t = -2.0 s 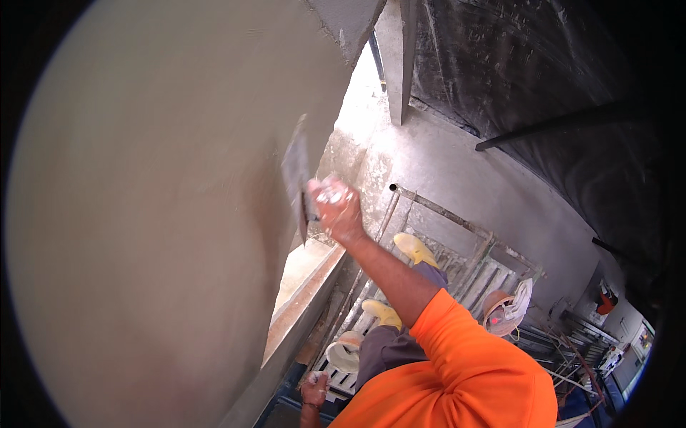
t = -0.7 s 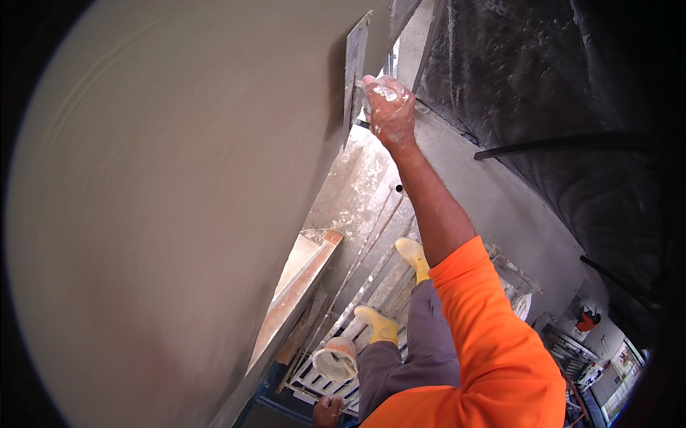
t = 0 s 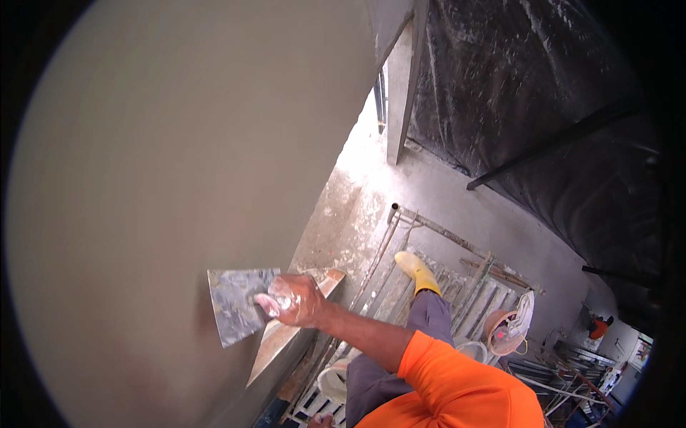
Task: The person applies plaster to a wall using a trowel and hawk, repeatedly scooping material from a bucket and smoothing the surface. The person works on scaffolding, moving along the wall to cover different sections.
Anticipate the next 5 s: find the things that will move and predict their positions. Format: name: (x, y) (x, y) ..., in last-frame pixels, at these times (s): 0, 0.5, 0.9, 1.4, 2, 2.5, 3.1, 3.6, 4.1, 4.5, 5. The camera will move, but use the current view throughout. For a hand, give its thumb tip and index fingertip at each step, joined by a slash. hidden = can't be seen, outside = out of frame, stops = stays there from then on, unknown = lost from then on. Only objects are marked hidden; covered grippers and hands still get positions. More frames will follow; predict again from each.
rectangular steel finishing trowel: (242, 303) (361, 65) (295, 58) (334, 62) (302, 155) (166, 327) (303, 301) (312, 321) (318, 329) (321, 333) (304, 353)
left hand: (327, 414)/(327, 417) (345, 394)/(345, 397) (350, 386)/(350, 391) (357, 384)/(358, 389) (333, 397)/(333, 401) (340, 398)/(341, 401) (402, 370)/(398, 375) (390, 375)/(391, 372) (396, 398)/(396, 394) (329, 409)/(329, 406) (379, 419)/(380, 417)
right hand: (263, 297)/(274, 294) (371, 60)/(374, 74) (307, 60)/(317, 84) (341, 56)/(349, 70) (307, 151)/(316, 164) (204, 355)/(197, 339) (315, 313)/(335, 290) (338, 326)/(328, 305) (375, 286)/(378, 267) (338, 338)/(332, 319) (320, 360)/(312, 339)

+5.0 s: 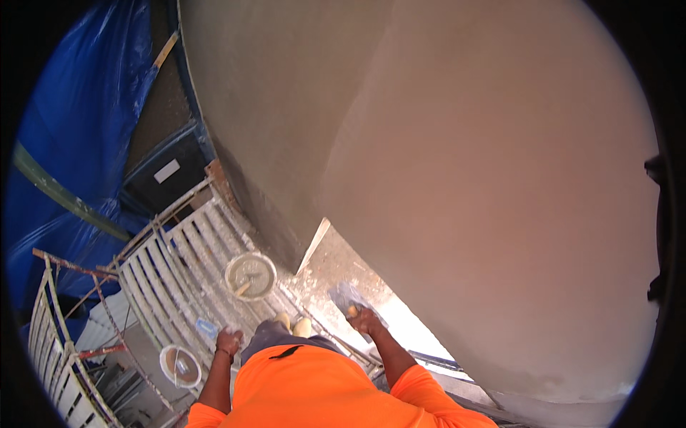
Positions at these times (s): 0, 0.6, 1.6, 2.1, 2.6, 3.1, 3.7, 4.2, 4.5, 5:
rectangular steel finishing trowel: (349, 302) (260, 283) (206, 296) (214, 316) (225, 304) (215, 286) (215, 296) (221, 290) (225, 292) (227, 291)
wooden-handled scoop trowel: (247, 285) (247, 285) (247, 285) (255, 285) (241, 283) (253, 300) (231, 270) (261, 290) (244, 305) (249, 280)
left hand: (241, 331)/(240, 331) (259, 298)/(258, 299) (194, 298)/(204, 294) (201, 319)/(209, 315) (217, 306)/(226, 303) (208, 285)/(218, 284) (209, 285)/(223, 287) (215, 290)/(224, 291) (217, 291)/(227, 293) (220, 291)/(228, 295)
right hand: (346, 318)/(357, 311) (268, 314)/(267, 297) (247, 299)/(254, 298) (250, 294)/(258, 296) (250, 318)/(256, 320) (265, 328)/(270, 321) (252, 278)/(246, 303) (274, 323)/(279, 318) (265, 335)/(263, 316) (261, 315)/(263, 296)

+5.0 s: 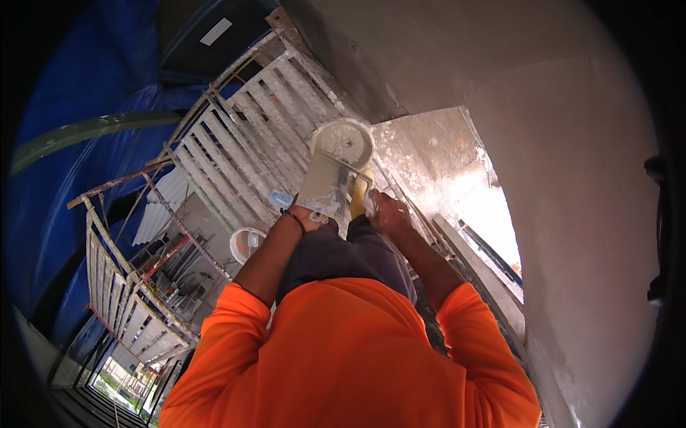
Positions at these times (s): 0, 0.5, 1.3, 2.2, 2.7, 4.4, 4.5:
rectangular steel finishing trowel: (325, 185) (327, 199) (311, 192) (305, 181) (284, 164) (266, 160) (263, 163)
wooden-handled scoop trowel: (357, 174) (351, 181) (357, 175) (322, 187) (395, 165) (344, 172) (347, 175)
left hand: (315, 186)/(325, 191) (319, 192)/(332, 197) (302, 178)/(322, 178) (315, 184)/(329, 159) (309, 185)/(316, 147) (261, 168)/(268, 167) (257, 171)/(262, 171)
right hand: (369, 217)/(372, 192) (355, 207)/(358, 186) (364, 200)/(366, 181) (356, 212)/(349, 232) (381, 220)/(387, 211) (337, 207)/(346, 195) (338, 208)/(347, 197)

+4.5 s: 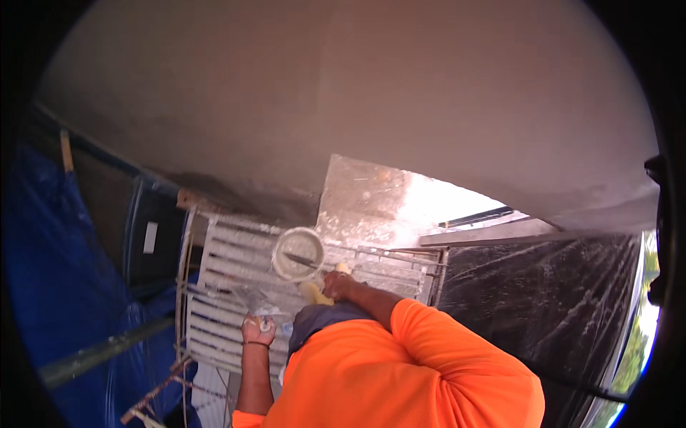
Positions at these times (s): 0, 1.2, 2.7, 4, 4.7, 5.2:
rectangular steel finishing trowel: (252, 301) (204, 329) (213, 298) (361, 259) (384, 237) (433, 218)
wooden-handled scoop trowel: (311, 265) (308, 275) (400, 309) stops
bucket of plaster: (299, 254) (299, 254) (318, 252) (414, 306) stops
left hand: (252, 308)/(256, 306) (193, 321)/(190, 323) (207, 299)/(200, 288) (349, 271)/(348, 252) (377, 252)/(383, 245) (344, 202)/(345, 185)
right hand: (323, 289)/(324, 278) (308, 280)/(310, 277) (307, 262)/(309, 263) (393, 296)/(394, 294) (384, 243)/(372, 244) (413, 229)/(410, 225)

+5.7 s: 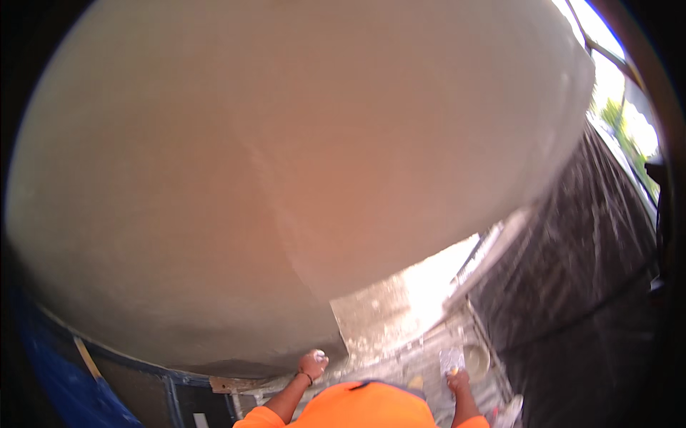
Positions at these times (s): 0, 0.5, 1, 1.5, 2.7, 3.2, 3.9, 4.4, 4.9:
rectangular steel finishing trowel: (452, 362) outside (497, 425) (459, 414) (420, 374) (437, 400) (447, 416) (455, 413) (451, 409)
wooden-handled paintbrush: hidden outside outside outside outside outside outside (471, 427) outside
left hand: (326, 359)/(321, 355) (323, 374)/(322, 367) (415, 360)/(412, 355) (438, 389)/(436, 384) (415, 379)/(411, 377) (430, 398)/(430, 399) (442, 411)/(442, 412) (446, 410)/(448, 412) (445, 404)/(443, 400)
right hand: (444, 375)/(455, 375) outside outside/(501, 419) (460, 420)/(455, 417) outside outside outside outside outside

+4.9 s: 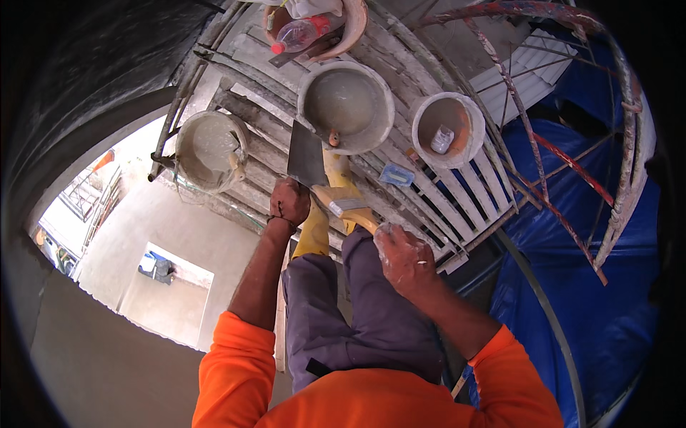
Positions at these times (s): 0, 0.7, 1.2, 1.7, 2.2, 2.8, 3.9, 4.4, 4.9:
rectangular steel finishing trowel: (307, 157) (291, 173) (263, 273) (222, 377) outside outside hidden outside outside
wooden-handled paintbrush: (346, 207) (352, 135) (302, 201) hidden hidden hidden hidden hidden hidden
left hand: (302, 188)/(297, 191) (298, 214)/(300, 210) (300, 309)/(313, 302) (321, 376)/(314, 371) (367, 356)/(367, 352) (382, 324)/(383, 322) (365, 333)/(366, 328) (377, 322)/(374, 317) (351, 345)/(353, 338)
right hand: (382, 246)/(380, 231) (370, 159)/(374, 147) (288, 264)/(279, 277) (227, 383)/(231, 369) outside outside unknown

